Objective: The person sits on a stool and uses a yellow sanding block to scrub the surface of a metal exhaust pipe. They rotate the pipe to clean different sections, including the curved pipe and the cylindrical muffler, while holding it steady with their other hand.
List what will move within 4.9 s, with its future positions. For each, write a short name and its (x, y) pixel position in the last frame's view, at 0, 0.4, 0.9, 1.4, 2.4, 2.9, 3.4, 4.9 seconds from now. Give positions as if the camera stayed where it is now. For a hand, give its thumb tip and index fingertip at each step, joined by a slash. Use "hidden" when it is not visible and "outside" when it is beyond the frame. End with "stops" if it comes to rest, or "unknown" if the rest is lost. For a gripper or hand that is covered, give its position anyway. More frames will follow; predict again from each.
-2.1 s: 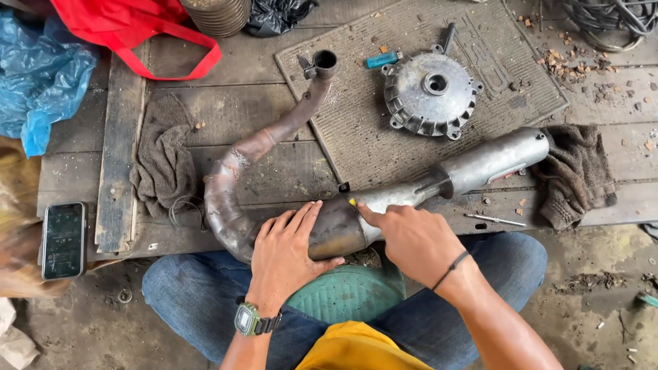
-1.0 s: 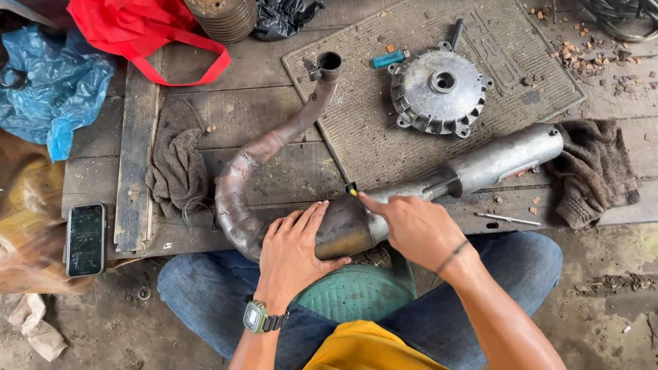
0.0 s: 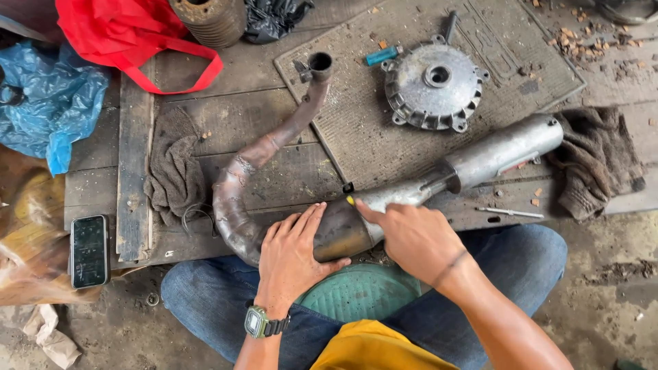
metal exhaust pipe with muffler: (350, 223) (350, 223) (350, 224) (350, 223) (359, 217) (349, 215) (359, 217) (367, 221)
yellow scrubbing brush: (353, 201) (353, 193) (350, 188) (367, 217) (423, 225) (380, 218) (447, 211) (421, 208)
left hand: (353, 261)/(323, 203) (353, 260)/(324, 203) (353, 262)/(324, 204) (353, 261)/(323, 203) (338, 251)/(317, 214) (324, 250)/(300, 215) (358, 257)/(324, 203) (369, 256)/(346, 194)
right hand: (398, 230)/(357, 200) (399, 217)/(356, 189) (395, 213)/(354, 186) (419, 246)/(375, 217) (439, 261)/(428, 218) (405, 253)/(387, 220) (452, 225)/(445, 243) (426, 208)/(439, 218)

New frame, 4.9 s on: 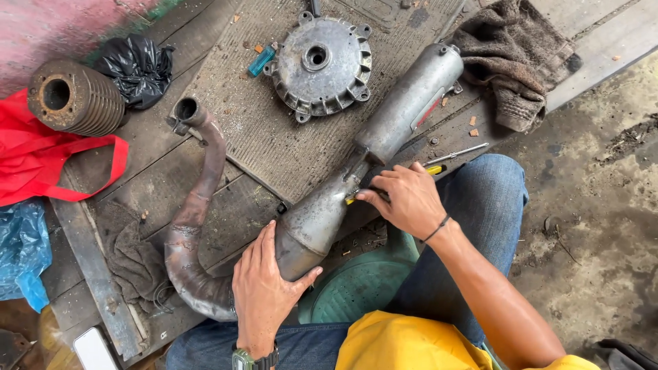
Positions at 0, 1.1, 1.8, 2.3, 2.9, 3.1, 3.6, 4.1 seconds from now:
yellow scrubbing brush: (355, 197) (356, 199) (355, 187) (334, 202) (380, 170) (372, 157) (332, 161) (329, 171)
right hand: (357, 196)/(378, 197) (357, 198)/(378, 196) (359, 183)/(378, 185) (342, 202)/(369, 212) (388, 192)/(385, 164) (382, 171)/(380, 151) (356, 164)/(342, 163) (351, 180)/(335, 167)

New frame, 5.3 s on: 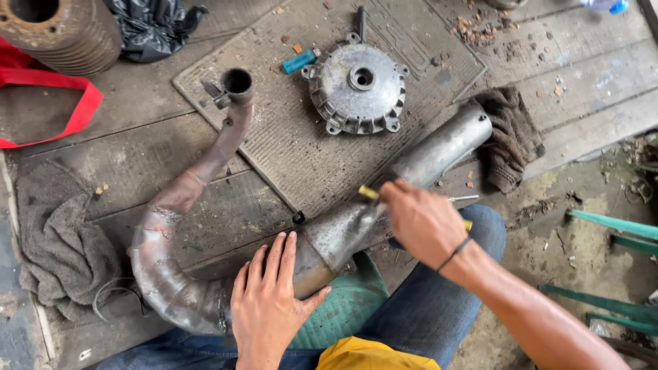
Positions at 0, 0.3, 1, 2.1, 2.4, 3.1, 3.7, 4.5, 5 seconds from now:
metal exhaust pipe with muffler: (320, 249) (319, 249) (320, 250) (320, 253) (319, 255) (303, 243) (319, 263) (327, 272) (313, 286)
yellow scrubbing brush: (371, 193) (377, 193) (376, 184) (356, 206) (373, 199) (379, 231) (375, 228) (378, 217) (377, 224)
left hand: (332, 286)/(291, 234) (331, 286)/(291, 234) (331, 286)/(289, 236) (329, 290)/(290, 236) (334, 288)/(288, 234) (203, 196)/(160, 175) (174, 232)/(105, 226) (199, 279)/(149, 266) (217, 302)/(164, 289)
right hand: (394, 199)/(389, 208) (394, 199)/(394, 204) (392, 188)/(395, 194) (370, 219)/(378, 221) (383, 211)/(395, 217) (382, 241)/(367, 225) (381, 242)/(364, 246) (386, 238)/(385, 236) (384, 245)/(383, 245)

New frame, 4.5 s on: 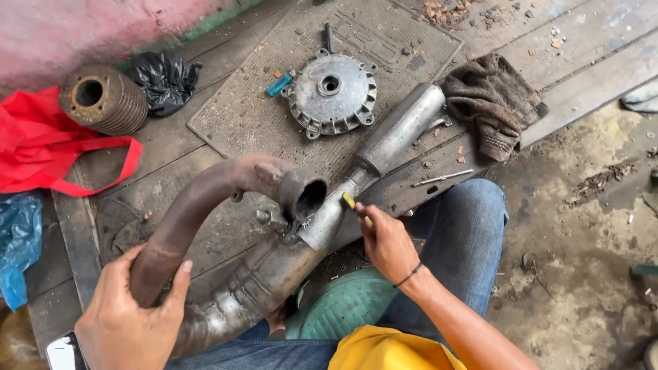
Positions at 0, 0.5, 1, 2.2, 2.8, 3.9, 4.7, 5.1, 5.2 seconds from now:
metal exhaust pipe with muffler: (295, 252) (281, 263) (288, 259) (282, 268) (279, 271) (277, 271) (279, 263) stops
yellow scrubbing brush: (352, 202) (353, 209) (346, 203) (364, 195) (367, 197) (383, 183) (370, 189) (369, 167) (358, 173)
left hand: (183, 261)/(145, 251) (195, 275)/(154, 266) (207, 289)/(162, 279) (196, 292)/(150, 281) (189, 294)/(151, 286) (188, 291)/(152, 283) (190, 294)/(157, 285) (193, 295)/(149, 279) (194, 297)/(164, 287)
right hand: (361, 220)/(361, 219) (362, 227)/(361, 227) (361, 233)/(354, 216) (373, 216)/(377, 221) (372, 216)/(372, 213) (386, 196)/(389, 195) (375, 200)/(373, 196) (382, 180)/(381, 184) (369, 182)/(370, 175)

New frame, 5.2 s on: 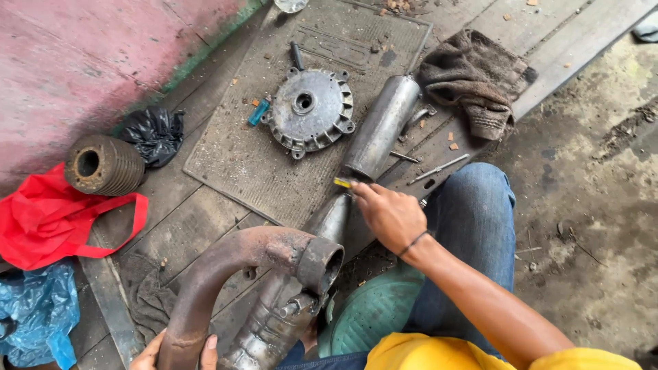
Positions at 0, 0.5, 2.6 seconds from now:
yellow scrubbing brush: (344, 184) (350, 173) (385, 140)
right hand: (357, 191)/(358, 183) (360, 188)/(362, 181) (392, 163)/(388, 161)

